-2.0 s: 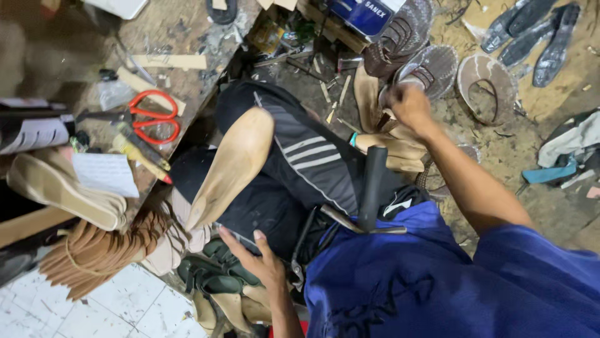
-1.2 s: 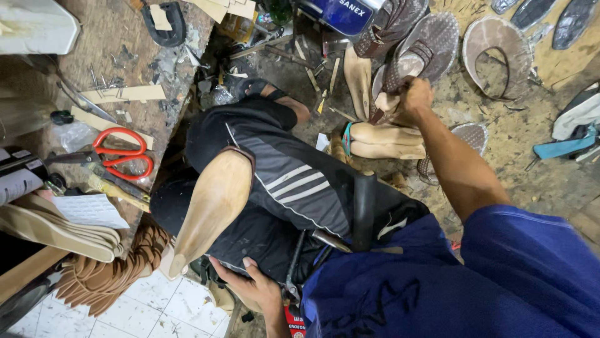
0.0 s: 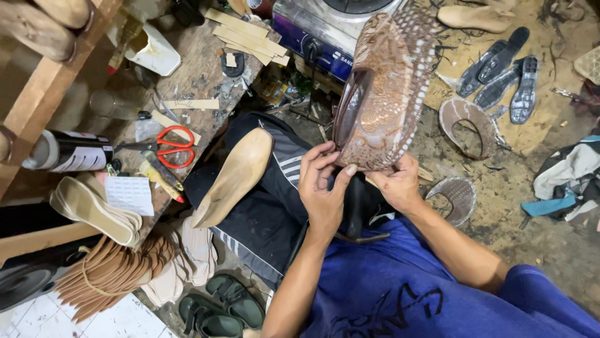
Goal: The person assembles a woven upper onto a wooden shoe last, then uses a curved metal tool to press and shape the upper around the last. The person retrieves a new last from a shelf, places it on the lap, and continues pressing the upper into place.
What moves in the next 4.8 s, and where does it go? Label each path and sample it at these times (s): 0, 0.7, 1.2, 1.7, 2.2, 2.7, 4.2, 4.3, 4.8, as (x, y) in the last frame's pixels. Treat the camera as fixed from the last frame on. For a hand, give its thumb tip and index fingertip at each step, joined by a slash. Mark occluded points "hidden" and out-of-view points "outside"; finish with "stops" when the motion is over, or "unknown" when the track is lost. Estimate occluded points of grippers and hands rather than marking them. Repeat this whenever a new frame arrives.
stack of brown patterned shoe uppers: (384, 89) (429, 105) (443, 112) (369, 120) (425, 121) (420, 124) stops
stack of brown woven shoe uppers: (382, 87) (382, 87) (382, 87) (382, 87) (382, 87) (380, 93) (339, 134) (340, 135) (352, 126)
left hand: (351, 167)/(338, 154) (244, 153)/(251, 136) (249, 153)/(257, 136) (339, 152)/(341, 141) (254, 212)/(255, 202) (253, 216)/(255, 207) (319, 175)/(307, 173) (315, 176)/(304, 171) (319, 176)/(313, 171)
right hand: (364, 169)/(368, 154) (474, 102)/(458, 94) (458, 106)/(457, 104) (363, 160)/(373, 140) (374, 135)/(380, 129) (366, 115)/(370, 113) (345, 177)/(339, 154) (350, 173)/(341, 155) (363, 169)/(351, 157)

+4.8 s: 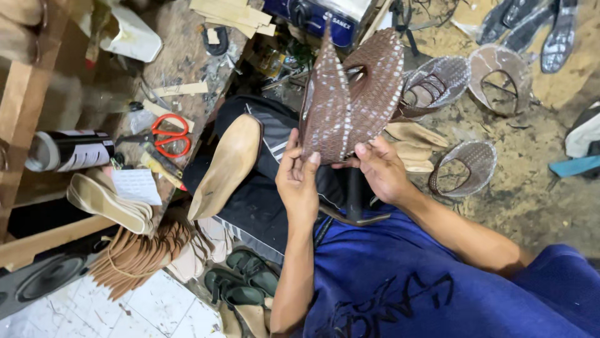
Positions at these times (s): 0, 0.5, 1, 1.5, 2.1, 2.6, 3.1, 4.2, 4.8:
stack of brown woven shoe uppers: (349, 99) (351, 93) (433, 56) (404, 82) (406, 50) (340, 81) (311, 107) (290, 117) (322, 90)
woven upper with gray lining: hidden hidden (246, 88) (222, 99) (266, 98) hidden hidden hidden hidden
left hand: (316, 156)/(309, 151) (324, 165)/(319, 165) (242, 176)/(242, 146) (251, 180)/(252, 173) (270, 168)/(275, 151) (327, 164)/(304, 149) (306, 160)/(302, 144) (272, 156)/(275, 135) (324, 164)/(310, 125)
right hand: (361, 146)/(348, 134) (365, 145)/(350, 131) (441, 78)/(442, 80) (418, 89)/(420, 87) (402, 102)/(405, 104) (353, 137)/(353, 131) (346, 130)/(344, 129) (310, 106)/(295, 83) (341, 153)/(343, 130)

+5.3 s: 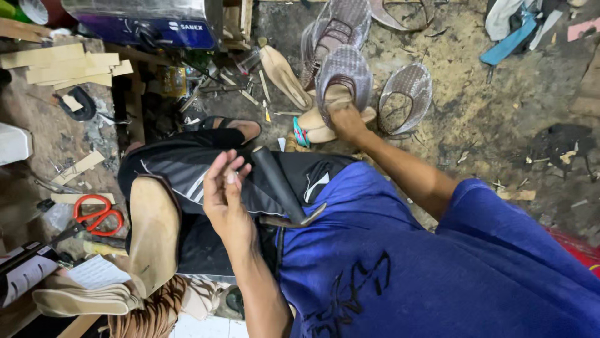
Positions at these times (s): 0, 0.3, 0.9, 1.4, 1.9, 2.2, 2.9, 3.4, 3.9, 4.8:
wooden shoe last: (153, 233) (153, 233) (153, 233) (153, 233) (153, 233) (153, 233) (153, 233) (142, 220) (154, 213) (164, 207)
brown woven shoe upper: (405, 99) (408, 92) (318, 31) (110, 230) (87, 279) outside (124, 216) (135, 219) (157, 202) (166, 196)
stack of brown woven shoe uppers: (344, 83) (327, 78) stops
left hand: (231, 173)/(224, 156) (230, 189)/(225, 174) (241, 161)/(232, 139) (158, 228)/(136, 226) (126, 287)/(97, 286) (106, 335)/outside (173, 256)/(157, 254) (169, 271)/(142, 269) (176, 257)/(151, 254) (186, 257)/(159, 258)
right hand: (328, 120)/(328, 108) (365, 115)/(375, 99) (332, 85)/(337, 81) (187, 43)/(167, 82) (88, 134)/(84, 143) (24, 167)/(20, 163) (152, 125)/(152, 121) (172, 98)/(169, 96) (185, 91)/(188, 90) (190, 80)/(191, 78)

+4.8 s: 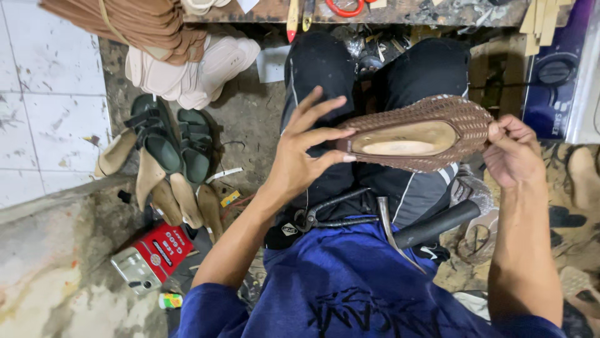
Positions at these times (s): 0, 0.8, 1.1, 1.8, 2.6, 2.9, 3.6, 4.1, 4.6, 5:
wooden shoe last: (412, 138) (413, 147) (440, 168) (423, 146) (423, 175) (434, 172) (336, 74) (368, 128) (394, 179) (392, 153)
brown woven shoe upper: (417, 134) (410, 137) (425, 147) (422, 137) (404, 159) (442, 127) (346, 50) (371, 88) (392, 128) (385, 105)
metal lasting pliers: (330, 212) (330, 212) (330, 212) (330, 212) (330, 212) (330, 212) (325, 211) (426, 159) (470, 185) (416, 152)
left hand: (346, 161)/(350, 133) (333, 149)/(339, 128) (396, 206)/(400, 169) (360, 170)/(363, 132) (474, 182)/(506, 152) (440, 140)/(454, 104) (327, 10)/outside (365, 79)/(363, 20) (387, 139)/(412, 103) (372, 118)/(397, 66)
right hand: (493, 127)/(497, 130) (478, 131)/(482, 135) (465, 125)/(452, 110) (486, 133)/(488, 137) (507, 152)/(505, 160) (490, 185)/(464, 179) (330, 223)/(332, 210) (415, 182)/(405, 170) (432, 207)/(439, 175) (392, 156)/(414, 147)

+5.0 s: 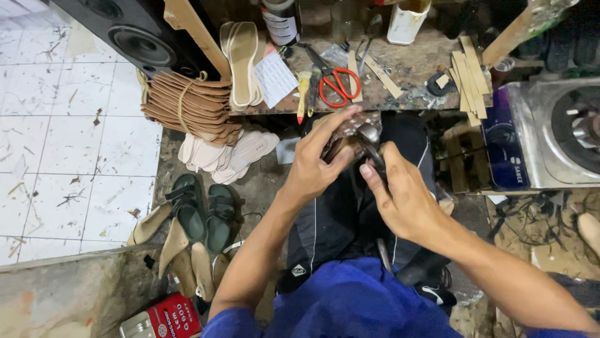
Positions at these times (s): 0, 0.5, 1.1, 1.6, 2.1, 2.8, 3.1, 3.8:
wooden shoe last: (345, 139) (336, 141) (356, 179) (364, 191) (362, 195) (380, 192) (356, 167) (350, 169)
brown woven shoe upper: (352, 134) (341, 137) (361, 176) (367, 189) (365, 192) (373, 194) (351, 152) (351, 176)
metal lasting pliers: (371, 155) (349, 160) (413, 176) (417, 174) (380, 161) (363, 266) stops
left hand: (347, 146)/(351, 108) (338, 154)/(342, 116) (367, 135)/(368, 131) (372, 175)/(373, 151) (371, 171)/(373, 148) (333, 152)/(323, 125) (350, 171)/(345, 148) (328, 152)/(341, 145)
right hand: (361, 166)/(376, 161) (345, 179)/(358, 170) (402, 192)/(407, 196) (427, 181)/(422, 175) (387, 175)/(396, 181) (420, 219)/(396, 206) (399, 225)/(404, 188) (386, 216)/(390, 196)

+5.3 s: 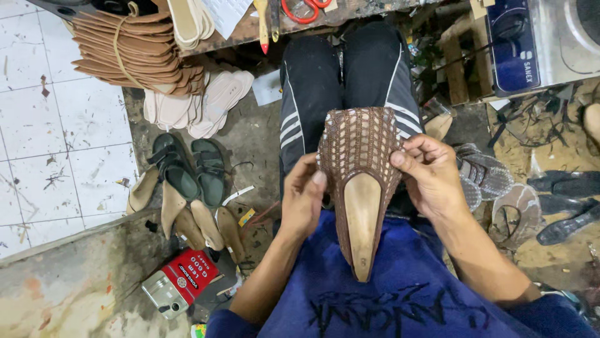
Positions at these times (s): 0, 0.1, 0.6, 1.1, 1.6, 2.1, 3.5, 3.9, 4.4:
wooden shoe last: (361, 192) (358, 191) (364, 196) (363, 198) (365, 178) (371, 259) (383, 185) (383, 206) (383, 177)
brown woven shoe upper: (360, 164) (357, 163) (364, 168) (364, 170) (365, 149) (379, 246) (377, 177) (394, 205) (379, 176)
left hand: (328, 178)/(324, 152) (322, 163)/(322, 158) (328, 161)/(325, 166) (328, 161)/(326, 165) (325, 143)/(320, 147) (328, 279)/(329, 288) (351, 173)/(349, 170) (374, 235)/(362, 170) (365, 184)/(354, 153)
right hand: (396, 156)/(402, 150) (396, 157)/(405, 152) (401, 160)/(411, 159) (401, 157)/(407, 160) (406, 137)/(411, 138) (416, 311)/(420, 305) (438, 112)/(387, 88) (455, 202)/(390, 128) (438, 115)/(410, 68)

